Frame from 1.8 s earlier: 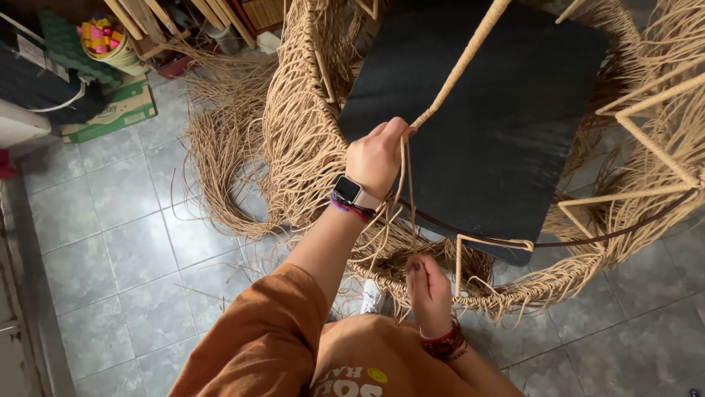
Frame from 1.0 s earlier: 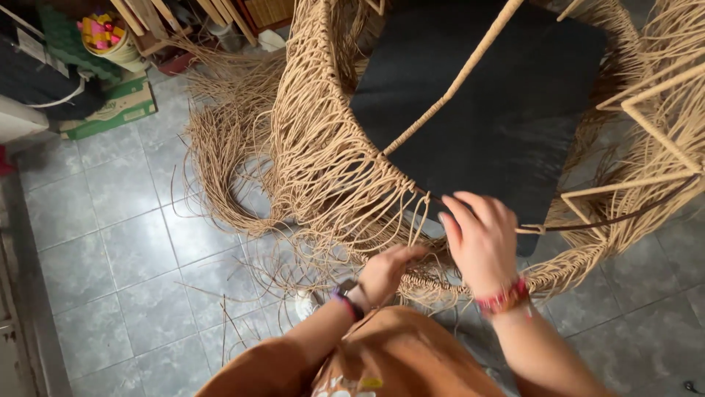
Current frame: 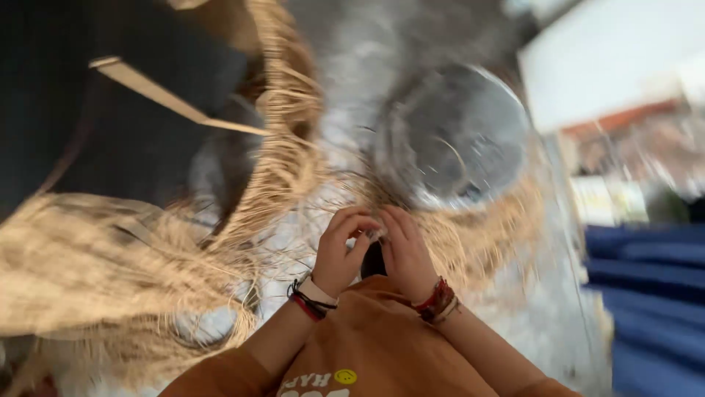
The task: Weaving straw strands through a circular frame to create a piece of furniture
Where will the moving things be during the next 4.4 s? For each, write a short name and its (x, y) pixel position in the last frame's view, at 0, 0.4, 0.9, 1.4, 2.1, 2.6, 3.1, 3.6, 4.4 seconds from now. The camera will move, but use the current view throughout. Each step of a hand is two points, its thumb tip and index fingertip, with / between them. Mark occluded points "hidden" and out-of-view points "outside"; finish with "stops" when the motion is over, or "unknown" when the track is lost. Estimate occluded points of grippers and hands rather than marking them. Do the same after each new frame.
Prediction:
long tan straw strand: hidden hidden (478, 257) (474, 265) (547, 363) outside outside outside outside
left hand: (366, 234)/(378, 227) (461, 260)/(471, 256) (451, 245)/(456, 248) (472, 259)/(470, 285) (519, 377)/(510, 372) outside (614, 352)/(625, 357) outside outside/(498, 388)
right hand: (386, 237)/(376, 213) (480, 272)/(482, 256) (472, 256)/(474, 259) (475, 271)/(463, 276) (576, 325)/(562, 316) outside/(602, 381) outside outside outside

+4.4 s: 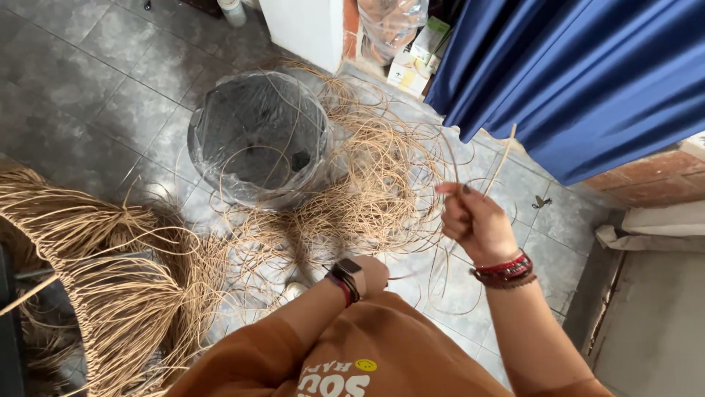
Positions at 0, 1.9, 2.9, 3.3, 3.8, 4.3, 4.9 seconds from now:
long tan straw strand: (452, 221) (390, 205) (365, 221) (416, 211) (388, 196) (299, 241) (103, 334)
left hand: (390, 284)/(383, 279) (334, 170)/(349, 178) (324, 153)/(348, 160) (415, 209)/(441, 206) (337, 163)/(367, 167) (296, 249)/(266, 209) (106, 362)/(70, 345)
right hand: (461, 193)/(439, 192) (377, 222)/(372, 236) (383, 234)/(366, 237) (402, 229)/(397, 251) (424, 218)/(415, 230) (295, 233)/(301, 232) (118, 320)/(130, 312)

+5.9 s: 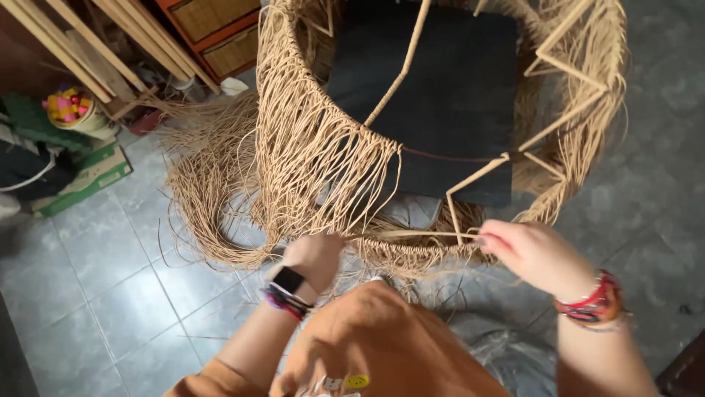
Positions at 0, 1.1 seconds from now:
long tan straw strand: (410, 234) (430, 235)
left hand: (352, 250)/(342, 258) (429, 251)/(423, 242)
right hand: (476, 244)/(473, 247) (441, 237)/(425, 238)

